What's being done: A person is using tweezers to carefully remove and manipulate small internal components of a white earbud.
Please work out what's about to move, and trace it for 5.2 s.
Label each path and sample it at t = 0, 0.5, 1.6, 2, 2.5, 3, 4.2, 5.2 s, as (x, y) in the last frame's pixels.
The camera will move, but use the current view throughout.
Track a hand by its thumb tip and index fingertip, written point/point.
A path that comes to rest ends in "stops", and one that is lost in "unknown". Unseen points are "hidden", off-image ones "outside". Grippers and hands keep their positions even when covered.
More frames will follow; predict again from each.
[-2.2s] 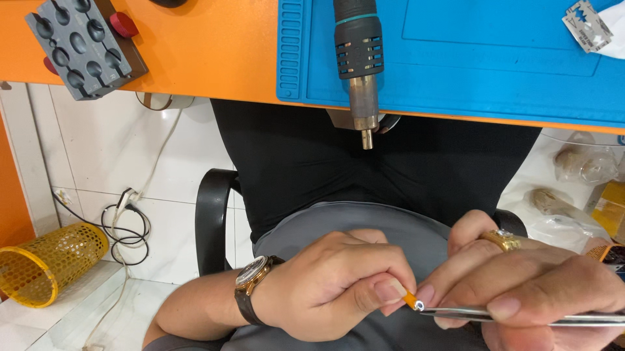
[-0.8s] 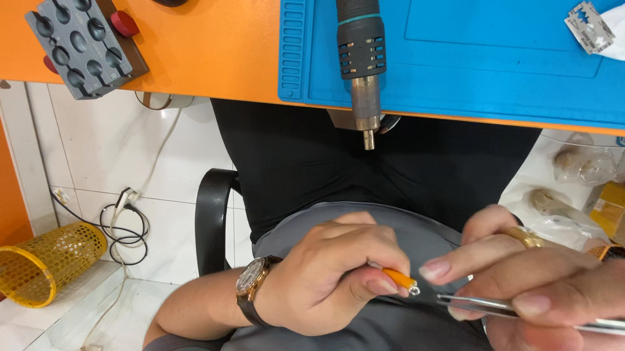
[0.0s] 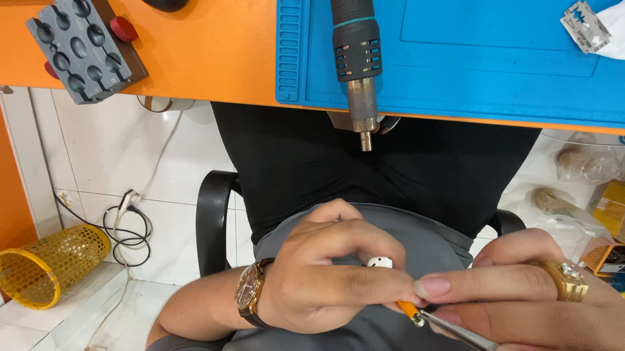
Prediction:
white earbud with orange-taped stem: (405, 307) (409, 290) (411, 313) (412, 316) (410, 310) (398, 302) (393, 301) (370, 272)
metal tweezers: (474, 338) (470, 321) (518, 314) (520, 300) (518, 302) (471, 310) (454, 313) (516, 305)
left hand: (398, 286)/(417, 290) (400, 275)/(414, 270) (399, 287)/(416, 301) (408, 286)/(418, 305) (411, 299)/(417, 300) (396, 303)/(406, 296) (386, 307)/(399, 295) (387, 285)/(395, 264)
right hand: (487, 334)/(438, 301) (494, 337)/(444, 277) (521, 333)/(508, 311) (526, 330)/(500, 304) (531, 331)/(502, 301) (475, 332)/(477, 329) outside/(458, 325) (517, 317)/(487, 287)

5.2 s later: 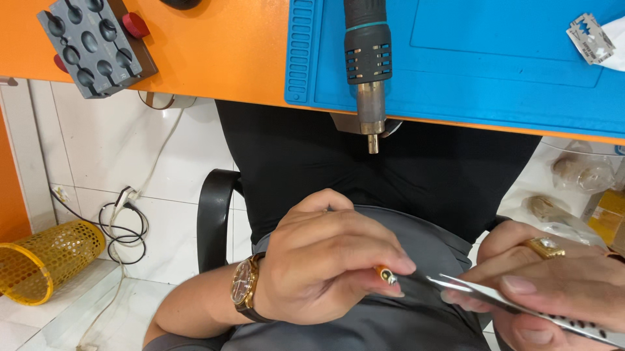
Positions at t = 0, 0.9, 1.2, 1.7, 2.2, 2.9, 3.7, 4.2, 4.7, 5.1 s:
white earbud with orange-taped stem: (381, 271) (386, 276) (397, 284) (410, 296) (418, 318) (415, 315) (414, 319) (413, 313) stops
metal tweezers: (522, 308) (473, 315) (465, 313) (561, 334) (473, 347) (467, 337) (477, 336) (457, 339) (441, 338) (444, 338)
left hand: (399, 284)/(406, 264) (401, 285)/(409, 270) (405, 283)/(421, 275) (411, 271)/(440, 271) (399, 267)/(424, 290) (409, 290)/(426, 294) (414, 297)/(430, 298) (413, 283)/(422, 301) (418, 291)/(427, 304) (417, 290)/(422, 302)
right hand: (523, 320)/(493, 290) (495, 347)/(494, 312) (485, 349)/(481, 307) (542, 343)/(525, 332) (470, 340)/(469, 332) outside/(475, 334) outside/(502, 348) (455, 336)/(441, 313) (441, 325)/(434, 317) (446, 327)/(439, 311)

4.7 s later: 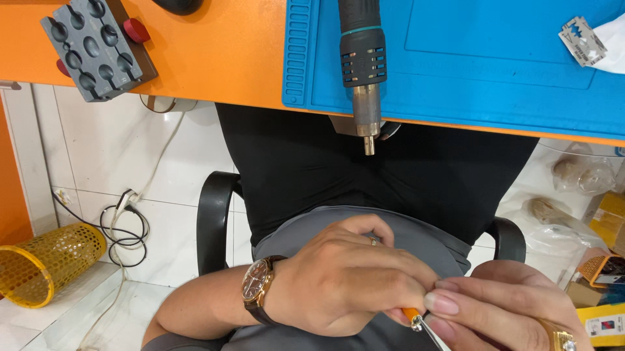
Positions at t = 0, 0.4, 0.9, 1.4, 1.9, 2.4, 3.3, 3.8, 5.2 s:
white earbud with orange-taped stem: (409, 313) (410, 311) (407, 310) (415, 321) stops
metal tweezers: (438, 340) (442, 340) (445, 340) (459, 343) (480, 345) (460, 347) (459, 345) (461, 345) (468, 337)
left hand: (415, 293)/(424, 306) (414, 292)/(419, 304) (413, 298)/(417, 299) (419, 306)/(420, 316) (375, 255)/(415, 296) (369, 270)/(403, 297) (411, 280)/(417, 298) (403, 278)/(416, 300) (401, 273)/(412, 300)
right hand: (439, 327)/(432, 319) (444, 329)/(436, 313) (439, 334)/(430, 306) (465, 342)/(448, 308) (515, 343)/(463, 324) outside/(455, 333) outside/(446, 329) (461, 340)/(446, 334) outside/(488, 338)

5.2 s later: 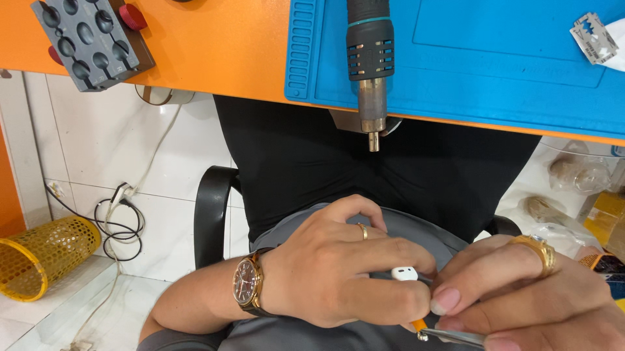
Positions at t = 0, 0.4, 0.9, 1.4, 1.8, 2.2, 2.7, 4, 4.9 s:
white earbud with orange-taped stem: (419, 324) (421, 323) (427, 325) (427, 323) (426, 322) (423, 324) (420, 320) (430, 326) (426, 306)
metal tweezers: (474, 338) (521, 328) (537, 292) (532, 278) (520, 272) (530, 317) (518, 338) (520, 270) (511, 262)
left hand: (406, 273)/(416, 300) (411, 275)/(419, 300) (427, 293)/(422, 300) (426, 294)/(421, 300) (431, 306)/(419, 303) (427, 309)/(420, 303) (423, 304)/(416, 299) (428, 298)/(416, 301) (427, 300)/(415, 291)
right hand: outside/(494, 339) (557, 337)/(505, 330) (557, 310)/(495, 311) (549, 297)/(488, 302) (545, 286)/(488, 301) (567, 325)/(514, 315) outside/(501, 333) (536, 284)/(483, 301) (539, 270)/(488, 285)

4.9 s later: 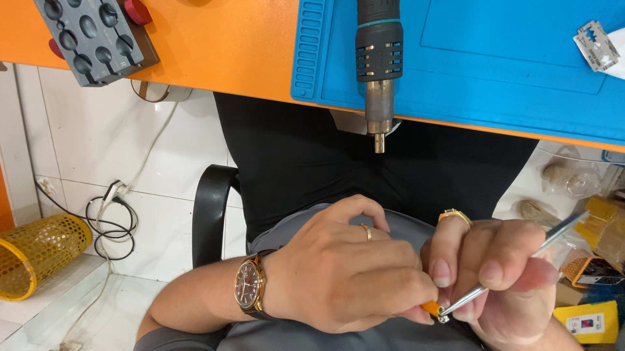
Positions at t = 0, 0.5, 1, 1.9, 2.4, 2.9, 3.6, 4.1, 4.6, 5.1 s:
white earbud with orange-taped stem: (430, 307) (424, 294) (425, 309) (429, 286) (427, 302) (423, 310) (426, 315) (424, 314) (414, 310) (407, 308)
metal tweezers: (516, 263) (530, 283) (515, 345) (473, 321) (537, 292) (527, 270) (502, 264) (502, 268) (470, 332) (466, 339)
left hand: (431, 301)/(418, 291) (422, 294)/(402, 287) (407, 268)/(447, 281) (390, 268)/(432, 260) (395, 272)/(425, 273) (385, 275)/(427, 280) (395, 282)/(433, 280) (392, 280)/(435, 280) (405, 290)/(433, 282) (408, 301)/(432, 284)
right hand: (544, 272)/(493, 286) (564, 301)/(508, 301) outside/(509, 341) (481, 322)/(443, 291) (574, 309)/(501, 292) (542, 278)/(482, 292) (527, 266)/(482, 292) (532, 273)/(486, 298) (508, 348)/(487, 345) (468, 349)/outside

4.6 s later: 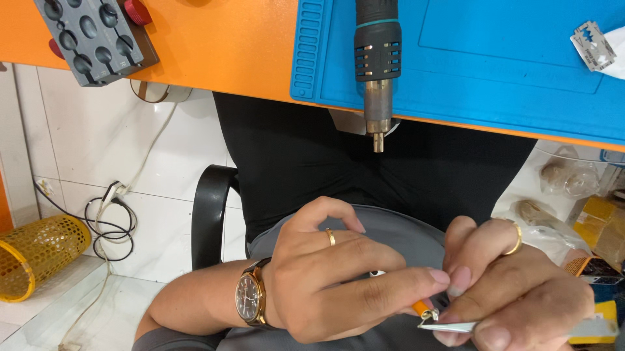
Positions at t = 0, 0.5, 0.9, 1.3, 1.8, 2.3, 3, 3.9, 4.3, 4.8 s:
white earbud with orange-taped stem: (418, 306) (410, 304) (409, 296) (402, 293) (400, 295) (397, 288) (415, 291) (414, 293) (416, 304) (422, 316)
metal tweezers: (474, 328) (469, 335) (454, 332) (430, 322) (447, 332) (434, 300) (441, 289) (444, 289) (444, 295) (445, 304)
left hand: (408, 285)/(436, 278) (411, 297)/(435, 280) (410, 289)/(432, 273) (407, 290)/(428, 267) (400, 290)/(425, 268) (395, 280)/(414, 259) (408, 264)/(424, 257) (407, 266)/(415, 260) (416, 291)/(396, 279) (419, 316)/(412, 286)
right hand: (512, 343)/(491, 341) (471, 345)/outside (424, 350)/(428, 310) (474, 317)/(452, 292) (423, 328)/(405, 315) (447, 330)/(414, 305) (452, 294)/(426, 266) (435, 266)/(439, 263) (443, 291)/(438, 265) (442, 301)/(434, 276)

